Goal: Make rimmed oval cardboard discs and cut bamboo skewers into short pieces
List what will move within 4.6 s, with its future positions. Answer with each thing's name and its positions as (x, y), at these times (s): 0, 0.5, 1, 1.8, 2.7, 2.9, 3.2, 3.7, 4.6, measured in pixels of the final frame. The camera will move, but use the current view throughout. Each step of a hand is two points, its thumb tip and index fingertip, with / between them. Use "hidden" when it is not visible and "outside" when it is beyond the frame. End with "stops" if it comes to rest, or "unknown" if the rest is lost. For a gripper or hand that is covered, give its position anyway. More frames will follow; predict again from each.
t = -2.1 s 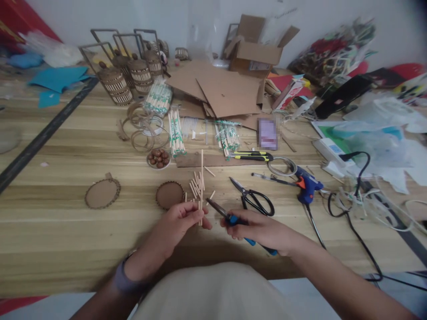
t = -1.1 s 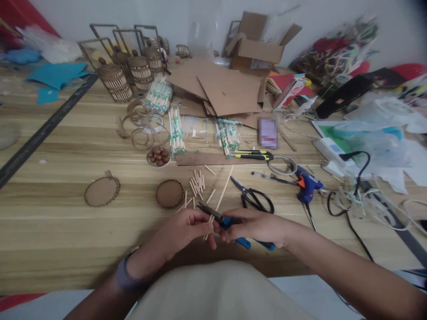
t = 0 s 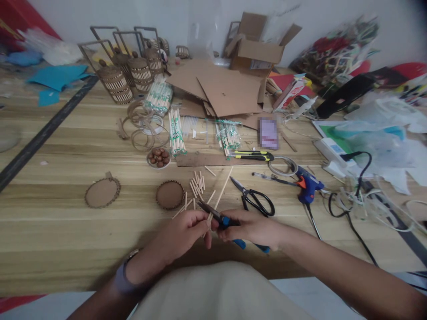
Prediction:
blue-handled pliers: (224, 220) (224, 222) (223, 218) (220, 194) (217, 207) (217, 203) (214, 204) (223, 199) (228, 216)
bamboo skewer: (221, 196) (223, 195) (221, 187) (232, 192) (221, 195) (217, 193) (203, 184) (185, 177) (214, 189)
short bamboo piece: (207, 222) (209, 221) (203, 212) hidden hidden hidden hidden hidden (204, 207)
left hand: (213, 222)/(211, 244) (216, 221)/(213, 239) (206, 212)/(201, 231) (195, 210)/(200, 215) (216, 213)/(213, 225) (215, 213)/(211, 225) (209, 199)/(210, 206) (200, 186)/(198, 194) (211, 209)/(213, 221)
right hand: (224, 241)/(218, 233) (226, 240)/(219, 233) (216, 234)/(214, 229) (212, 196)/(219, 197) (212, 211)/(201, 198) (208, 211)/(202, 194) (201, 216)/(204, 188) (202, 212)/(208, 205) (233, 236)/(222, 227)

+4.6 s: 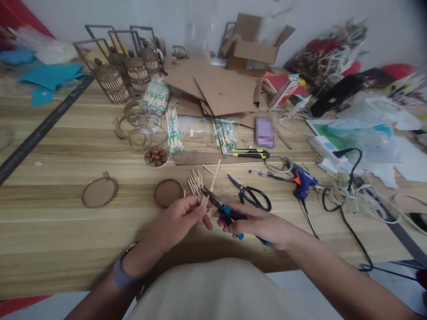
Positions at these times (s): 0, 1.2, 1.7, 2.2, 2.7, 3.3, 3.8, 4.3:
blue-handled pliers: (225, 212) (223, 215) (221, 215) (221, 212) (219, 197) (217, 194) (213, 205) (214, 200)
bamboo skewer: (212, 186) (219, 196) (219, 195) (213, 184) (206, 201) (206, 200) (203, 211) (202, 208)
left hand: (209, 205)/(212, 218) (210, 213)/(208, 230) (210, 209)/(204, 231) (201, 200)/(197, 220) (198, 209)/(202, 215) (196, 205)/(195, 216) (204, 204)/(204, 227) (207, 206)/(206, 217)
right hand: (231, 231)/(220, 223) (227, 233)/(219, 227) (225, 236)/(215, 226) (220, 233)/(213, 224) (214, 201)/(213, 198) (211, 198)/(215, 200) (215, 213)/(198, 192) (206, 206)/(200, 183)

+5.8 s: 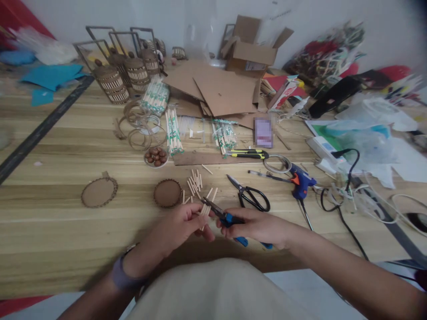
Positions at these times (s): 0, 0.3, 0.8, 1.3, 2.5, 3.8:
blue-handled pliers: (227, 218) (224, 217) (223, 216) (221, 215) (229, 196) (219, 195)
bamboo skewer: (211, 204) (213, 206) (214, 205) (213, 205) (214, 201) (202, 208)
short bamboo piece: (203, 212) (204, 213) (205, 212) (203, 212) (200, 208) (196, 200)
left hand: (213, 215)/(213, 225) (216, 217)/(215, 227) (218, 215)/(216, 228) (213, 216)/(211, 226) (204, 210)/(196, 228) (209, 197)/(207, 209)
right hand: (228, 237)/(221, 231) (223, 234)/(217, 229) (222, 234)/(218, 228) (218, 228)/(213, 227) (224, 202)/(220, 195) (204, 211)/(207, 194)

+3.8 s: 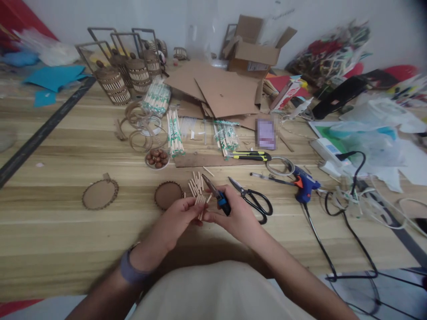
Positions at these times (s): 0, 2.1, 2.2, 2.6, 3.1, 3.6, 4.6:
blue-handled pliers: (221, 198) (179, 139) (177, 138) (179, 138) (195, 137) (230, 176) (241, 210)
short bamboo piece: (197, 203) hidden hidden (195, 200) (180, 183) hidden hidden
wrapped pair of bamboo sticks: hidden hidden hidden hidden hidden (202, 163) (233, 186)
clear and green stick wrapper: hidden hidden hidden hidden hidden (206, 154) (224, 204)
right hand: (205, 214)/(209, 196) (177, 147)/(182, 144) (174, 145)/(180, 142) (176, 146)/(180, 142) (186, 142)/(189, 144) (216, 175)/(223, 182) (227, 207)/(229, 215)

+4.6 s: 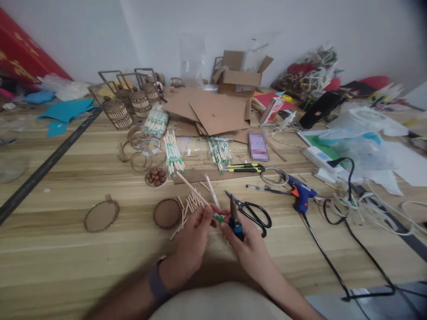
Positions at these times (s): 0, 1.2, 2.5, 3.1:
blue-handled pliers: (236, 224) (409, 223) (242, 212) (231, 214)
clear and green stick wrapper: (219, 219) (382, 207) hidden hidden
bamboo skewer: (195, 191) (174, 215) (233, 187) (202, 189)
bamboo skewer: (196, 194) (179, 216) (233, 242) (233, 242)
left hand: (214, 206)/(220, 215) (147, 193)/(150, 186) (219, 217)/(219, 221) (215, 210)/(215, 219)
right hand: (222, 222)/(225, 230) (381, 212)/(386, 227) (228, 212)/(234, 221) (213, 219)/(217, 210)

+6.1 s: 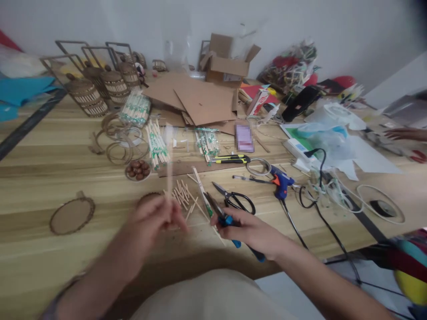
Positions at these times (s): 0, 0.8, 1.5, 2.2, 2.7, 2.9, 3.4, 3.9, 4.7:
blue-handled pliers: (225, 220) (213, 229) (212, 229) (214, 230) (214, 232) (215, 232) (212, 229) (213, 230) (220, 195)
bamboo skewer: (169, 173) (209, 198) (210, 202) (211, 204) (212, 204) (215, 204) (212, 202) (213, 205) (204, 195)
left hand: (177, 198)/(182, 204) (203, 227)/(202, 253) (206, 228)/(203, 257) (207, 228)/(199, 260) (206, 229)/(204, 252) (206, 231)/(207, 247) (202, 227)/(202, 243) (203, 227)/(203, 243) (199, 223)/(198, 239)
right hand: (220, 232)/(212, 226) (211, 249)/(211, 241) (211, 249)/(204, 244) (211, 250)/(206, 246) (212, 251)/(214, 245) (213, 248)/(215, 243) (208, 249)/(204, 243) (212, 248)/(207, 243) (209, 199)/(203, 198)

